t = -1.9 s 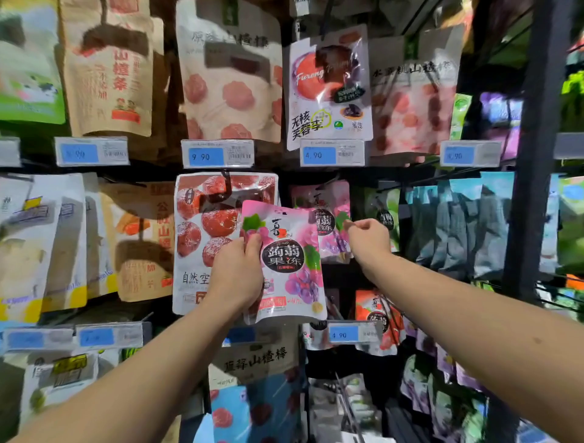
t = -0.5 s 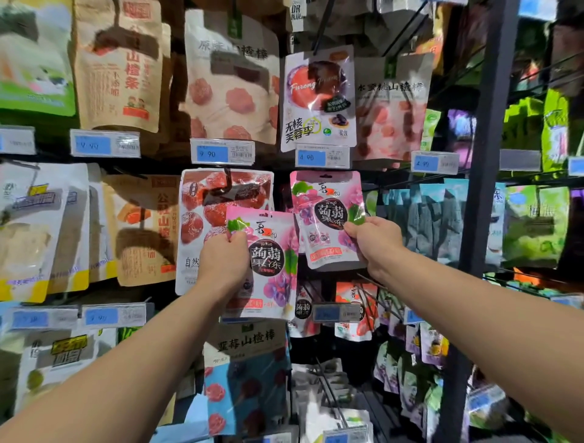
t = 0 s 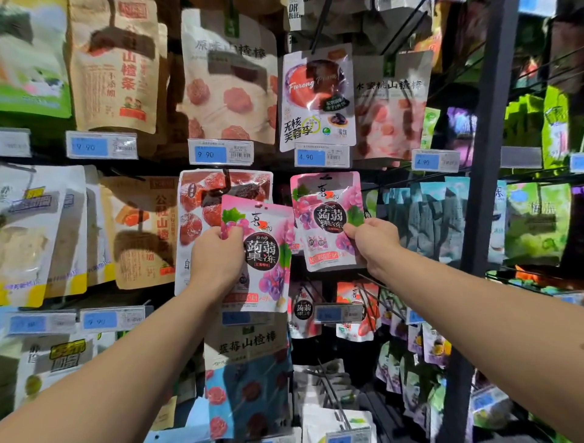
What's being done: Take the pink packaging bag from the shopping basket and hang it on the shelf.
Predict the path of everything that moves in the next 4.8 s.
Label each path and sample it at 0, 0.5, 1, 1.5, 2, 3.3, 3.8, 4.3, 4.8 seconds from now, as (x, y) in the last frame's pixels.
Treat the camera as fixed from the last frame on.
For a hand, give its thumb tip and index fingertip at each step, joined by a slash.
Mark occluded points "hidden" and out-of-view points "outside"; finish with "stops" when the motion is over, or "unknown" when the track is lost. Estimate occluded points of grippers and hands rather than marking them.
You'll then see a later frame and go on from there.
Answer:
pink grape jelly pouch: (328, 220) (316, 220) (308, 218) (319, 206) hidden hidden hidden hidden hidden
pink grape jelly pouch: (258, 254) (244, 250) (249, 248) (286, 249) (327, 238) (327, 220) (317, 218) stops
left hand: (235, 226)/(233, 248) (219, 224)/(218, 244) (225, 220)/(227, 239) (260, 227)/(260, 240) (298, 217)/(303, 235) (322, 245)/(296, 207) (312, 245)/(293, 215) (304, 247)/(292, 216) (312, 244)/(307, 231)
right hand: (346, 227)/(351, 229) (325, 229)/(331, 232) (336, 219)/(335, 219) (330, 230)/(327, 238) (347, 239)/(358, 211) (349, 225)/(364, 209) (324, 248)/(329, 228) (322, 245)/(327, 228) (345, 246)/(337, 231)

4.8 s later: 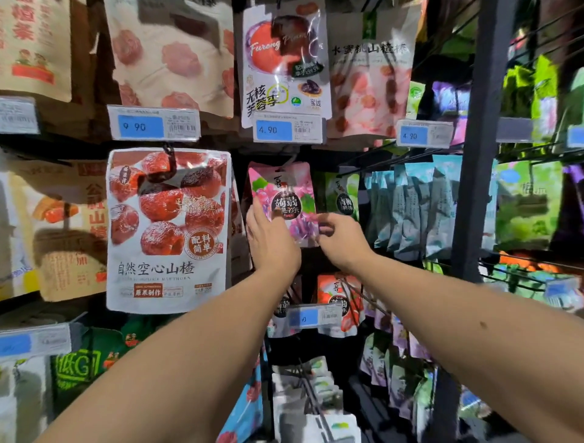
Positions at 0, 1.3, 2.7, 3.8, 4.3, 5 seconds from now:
left hand: (283, 236)/(278, 220) outside outside outside outside outside
right hand: (321, 236)/(312, 219) outside outside outside outside outside

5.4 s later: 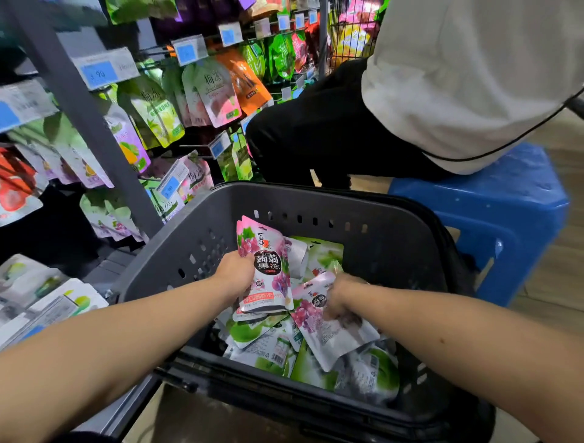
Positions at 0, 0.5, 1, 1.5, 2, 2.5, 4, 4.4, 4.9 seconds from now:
pink grape jelly pouch: (251, 311) (252, 312) (251, 302) (258, 302) (248, 304) (222, 297) hidden hidden hidden
pink grape jelly pouch: (266, 265) (264, 265) (260, 263) (264, 276) (260, 286) (239, 274) hidden hidden hidden
pink grape jelly pouch: (328, 317) (318, 272) (282, 255) (278, 250) (266, 245) (238, 231) hidden hidden hidden
left hand: (251, 256)/(258, 266) (250, 255)/(258, 267) (254, 235)/(254, 265) (263, 229)/(268, 255) (236, 238)/(244, 259) (209, 212)/(228, 231) unknown
right hand: (322, 314)/(342, 296) (312, 270)/(323, 265) (282, 242)/(280, 249) (277, 248)/(271, 236) (275, 225)/(285, 236) (246, 218)/(236, 242) unknown

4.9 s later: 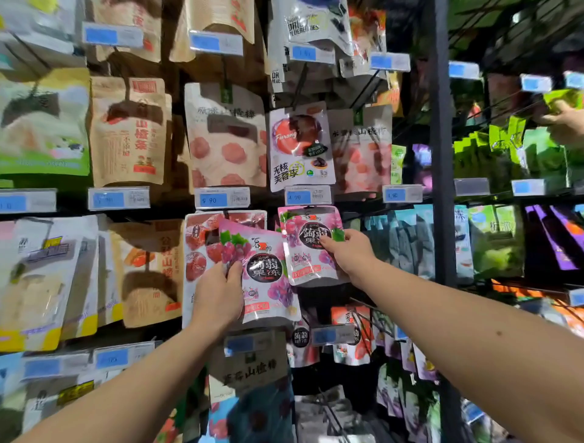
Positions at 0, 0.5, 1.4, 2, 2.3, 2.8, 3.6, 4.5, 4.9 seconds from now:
pink grape jelly pouch: (230, 242) (220, 247) (221, 250) (236, 244) (234, 246) (249, 247) (267, 272) (259, 271) (257, 272)
pink grape jelly pouch: (263, 272) (256, 271) (260, 272) (270, 268) (270, 270) (287, 267) (315, 257) (310, 251) (311, 252)
left hand: (236, 258)/(235, 286) (228, 258)/(230, 286) (232, 262)/(231, 289) (246, 257)/(243, 282) (244, 259)/(240, 283) (261, 259)/(259, 282) (254, 257)/(254, 285) (246, 257)/(249, 285) (244, 258)/(246, 285)
right hand: (320, 237)/(328, 238) (326, 244)/(333, 246) (317, 265)/(336, 238) (312, 261)/(326, 229) (304, 260)/(329, 233) (308, 271)/(312, 254) (334, 274)/(338, 233) (326, 267)/(332, 229) (326, 268)/(334, 231)

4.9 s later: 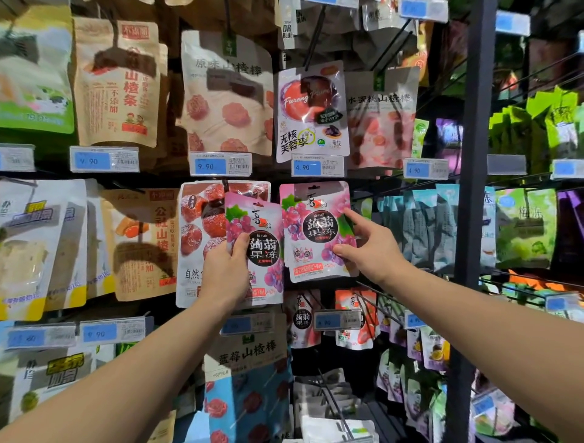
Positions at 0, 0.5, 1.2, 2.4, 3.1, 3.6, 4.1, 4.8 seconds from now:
pink grape jelly pouch: (256, 248) (257, 249) (257, 248) (322, 224) (323, 230) (314, 229) stops
left hand: (243, 232)/(244, 262) (242, 232)/(242, 264) (243, 232)/(240, 262) (303, 207)/(309, 233) (318, 242)/(290, 212) (319, 259)/(304, 233) (308, 258)/(295, 223) (349, 284)/(343, 264)
right hand: (334, 248)/(345, 207) (335, 246)/(347, 208) (320, 245)/(331, 216) (334, 227)/(345, 192) (335, 234)/(353, 198) (328, 252)/(341, 216) (323, 255)/(333, 217) (368, 293)/(368, 268)

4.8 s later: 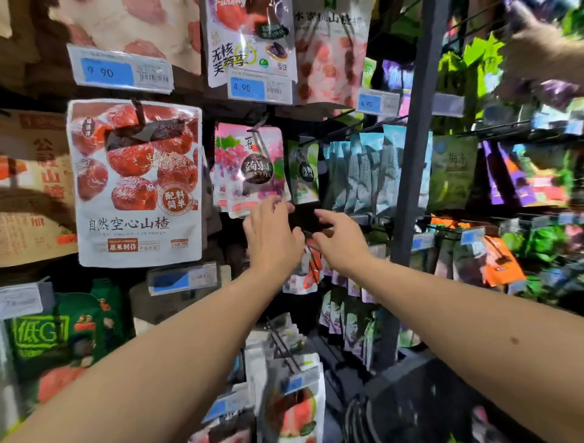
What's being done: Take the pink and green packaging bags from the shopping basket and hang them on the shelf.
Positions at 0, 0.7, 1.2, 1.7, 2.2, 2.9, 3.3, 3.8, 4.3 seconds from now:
left hand: (297, 227)/(291, 207) (452, 427)/(456, 430) outside outside/(506, 431) outside outside outside outside outside
right hand: (316, 235)/(316, 211) (485, 432)/(462, 400) outside outside outside outside outside outside outside

